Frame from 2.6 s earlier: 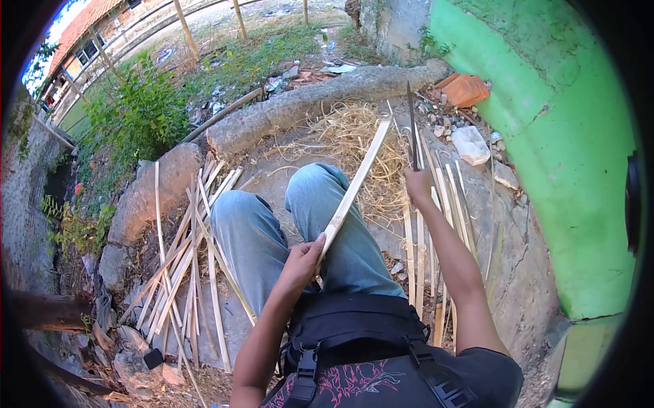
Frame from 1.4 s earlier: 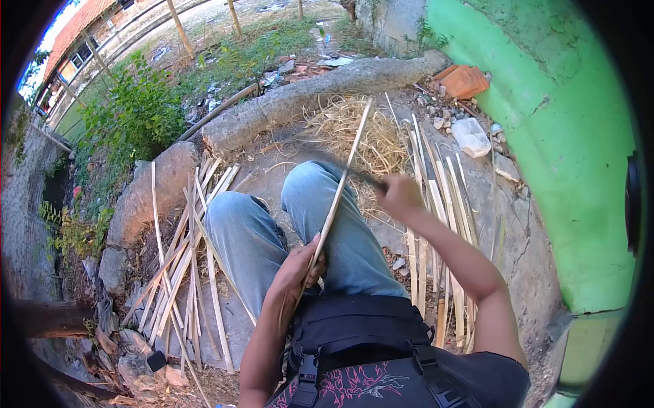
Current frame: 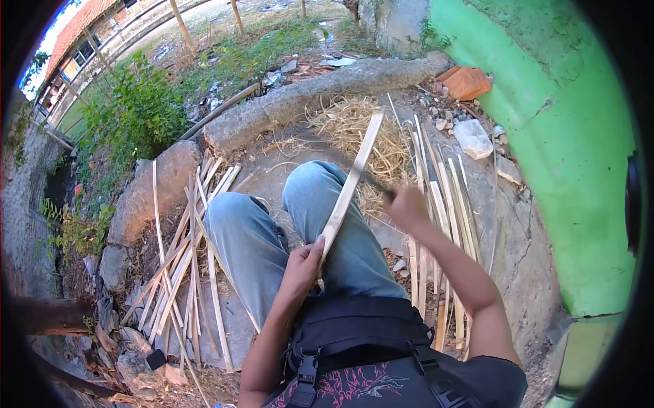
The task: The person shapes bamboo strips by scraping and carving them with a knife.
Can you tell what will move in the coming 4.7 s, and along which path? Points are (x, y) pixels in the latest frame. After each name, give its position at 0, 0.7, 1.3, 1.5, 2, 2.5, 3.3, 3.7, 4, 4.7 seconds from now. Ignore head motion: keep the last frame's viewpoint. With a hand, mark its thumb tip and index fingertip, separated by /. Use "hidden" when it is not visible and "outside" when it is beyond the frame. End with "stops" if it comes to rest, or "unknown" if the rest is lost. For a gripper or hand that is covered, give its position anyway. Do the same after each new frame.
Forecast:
bamboo strip: (344, 199) (346, 199) (347, 199) (344, 200) (339, 200) (347, 195) (333, 236) (339, 201) (332, 199) (338, 205)
long dark-bladed knife: (360, 172) (418, 138) (335, 218) (315, 242) (353, 159) (429, 115) (424, 151) (402, 178) (398, 164) (352, 161)
right hand: (384, 198)/(389, 199) (424, 146)/(427, 151) (375, 248)/(381, 248) (370, 250)/(376, 245) (387, 197)/(391, 200) (430, 157)/(432, 163) (425, 181)/(428, 186) (406, 220)/(410, 229) (397, 219)/(402, 227) (383, 198)/(390, 198)

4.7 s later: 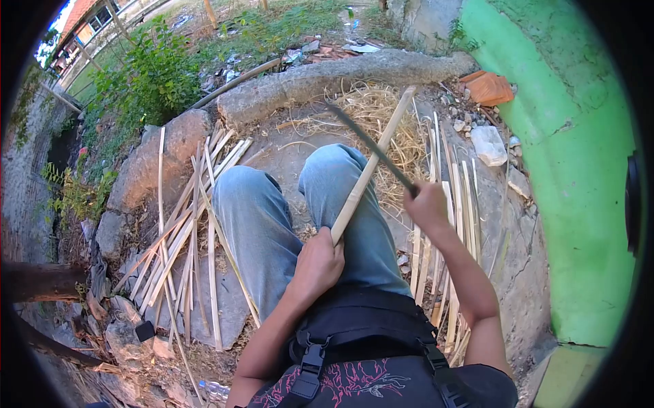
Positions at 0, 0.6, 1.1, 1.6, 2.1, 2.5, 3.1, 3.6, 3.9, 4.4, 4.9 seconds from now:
bamboo strip: (357, 194) (355, 197) (361, 196) (359, 195) (348, 199) (349, 196) (353, 181) (347, 179) (348, 190) (350, 188) (351, 179)
long dark-bladed knife: (375, 150) (366, 166) (375, 152) (468, 130) (436, 181) (378, 182) (338, 223) (342, 207) (352, 192) (367, 177) (346, 209)
left hand: (339, 238)/(329, 245) (335, 244)/(326, 257) (338, 241)/(329, 251) (334, 246)/(325, 252) (323, 248)/(315, 261) (327, 233)/(329, 246) (326, 227)/(330, 249) (326, 223)/(324, 242) (331, 229)/(329, 248) (320, 245)/(323, 269) (318, 241)/(320, 264)
right hand: (402, 193)/(409, 194) (404, 194)/(411, 193) (410, 196)/(414, 196) (456, 157)/(457, 166) (427, 225)/(434, 229) (412, 226)/(424, 229) (388, 239)/(398, 234) (390, 230)/(397, 230) (400, 218)/(406, 220) (407, 207)/(411, 205) (398, 219)/(406, 218)

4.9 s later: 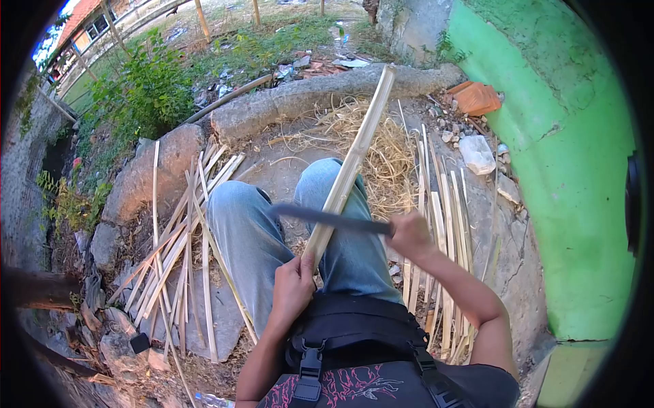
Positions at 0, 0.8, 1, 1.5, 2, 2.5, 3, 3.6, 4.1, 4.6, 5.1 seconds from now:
bamboo strip: (340, 192) (340, 190) (339, 193) (337, 193) (340, 192) (339, 191) (339, 191) (336, 191) (338, 186) (332, 192) (296, 269)
long dark-bladed knife: (336, 220) (328, 214) (348, 175) (366, 152) (324, 201) (356, 136) (369, 125) (360, 138) (376, 120) (394, 90) (358, 190)
left hand: (310, 251)/(312, 273) (311, 250)/(315, 272) (311, 251)/(315, 275) (309, 248)/(313, 272) (309, 254)/(306, 271) (309, 252)/(305, 265) (309, 257)/(305, 268) (309, 253)/(304, 266) (308, 250)/(305, 263) (300, 253)/(296, 268) (247, 343)/(243, 354)
right hand: (386, 228)/(394, 227) (380, 227)/(385, 225) (385, 210)/(391, 210) (390, 181)/(397, 184) (374, 216)/(381, 214) (388, 182)/(393, 183) (397, 170)/(404, 174) (399, 168)/(407, 169) (400, 151)/(410, 152) (417, 130)/(424, 133) (399, 229)/(407, 226)

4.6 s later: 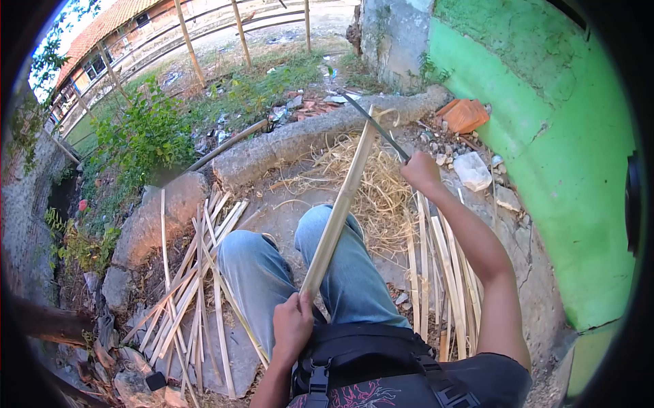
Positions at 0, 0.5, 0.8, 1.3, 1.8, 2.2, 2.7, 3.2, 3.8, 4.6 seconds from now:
bamboo strip: (330, 235) (305, 306) (313, 295) (321, 283) (323, 277) (324, 274) (324, 272) (324, 272) (324, 268) (327, 267)
long dark-bladed knife: (379, 129) (355, 229) (352, 229) (343, 238) (324, 244) (343, 195) (342, 211) (340, 179) (313, 222) (375, 193)
left hand: (306, 292)/(304, 306) (264, 376)/(260, 387) (313, 293)/(300, 290) (328, 285)/(317, 296) (330, 280)/(318, 290) (330, 276)/(318, 287) (330, 277)/(317, 288) (331, 274)/(319, 286) stops
right hand: (405, 165)/(412, 166) (397, 260)/(404, 257) (396, 257)/(402, 253) (386, 257)/(393, 256) (372, 260)/(379, 256) (382, 223)/(391, 221) (376, 228)/(381, 227) (377, 216)/(385, 217) (366, 241)/(373, 241) (392, 234)/(398, 241)

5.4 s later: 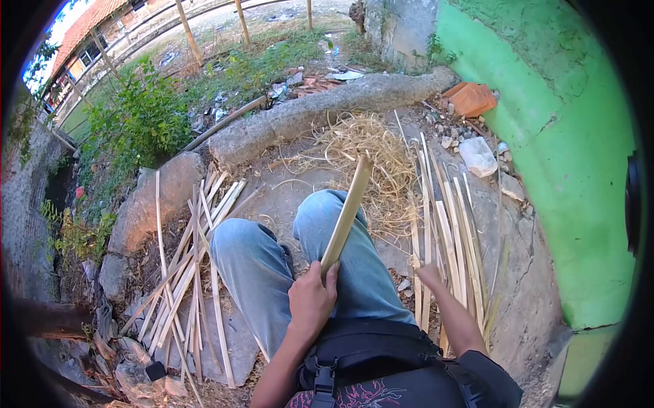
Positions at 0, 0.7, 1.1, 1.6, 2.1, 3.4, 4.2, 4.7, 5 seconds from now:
bamboo strip: (329, 261) (333, 271) (334, 260) (340, 258) (336, 259) (327, 289) (327, 290) (326, 297) (329, 298)
long dark-bladed knife: (411, 255) (331, 222) (353, 166) (333, 205) (313, 216) hidden (317, 281) (450, 155) (435, 209)
left hand: (335, 266)/(322, 277) (336, 276)/(330, 278) (338, 263)/(334, 271) (344, 266)/(337, 272) (341, 268)/(335, 273) (328, 297)/(325, 293) (330, 300)/(327, 302) stops
right hand: (417, 268)/(422, 272) (389, 245)/(400, 246) (389, 200)/(397, 197) (383, 234)/(390, 231) (370, 237)/(378, 231) (406, 296)/(409, 303) (359, 301)/(387, 286) (451, 164)/(459, 182) (440, 222)/(441, 246)

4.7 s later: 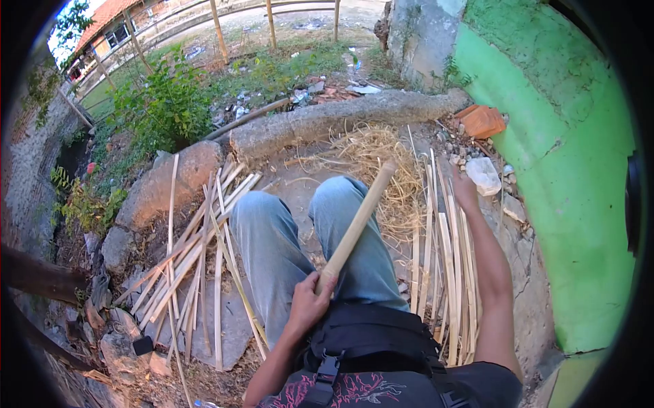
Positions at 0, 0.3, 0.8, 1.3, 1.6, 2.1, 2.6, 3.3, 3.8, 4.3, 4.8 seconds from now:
bamboo strip: (329, 275) (332, 278) (328, 283) (325, 281) (327, 281) (316, 279) (327, 251) (328, 255) (309, 301) stops
long dark-bladed knife: (453, 163) (436, 210) (412, 237) (382, 220) (444, 216) hidden hidden hidden hidden (429, 247) (274, 297)
left hand: (336, 279)/(329, 283) (338, 277)/(329, 282) (338, 287)/(329, 276) (335, 288)/(327, 271) (333, 287)/(326, 269) (321, 279)/(311, 269) (342, 259)/(342, 246) (338, 255)/(335, 252) (216, 291)/(198, 281) (220, 336)/(222, 335) (315, 323)/(321, 309)
right hand: (453, 170)/(460, 189) (440, 222)/(440, 246) (410, 259)/(411, 276) (385, 235)/(404, 241) (449, 216)/(448, 238) (407, 299)/(411, 309) (406, 297)/(411, 306) (406, 299)/(413, 307) (409, 307)/(416, 313) (434, 287)/(447, 288) (334, 327)/(362, 309)

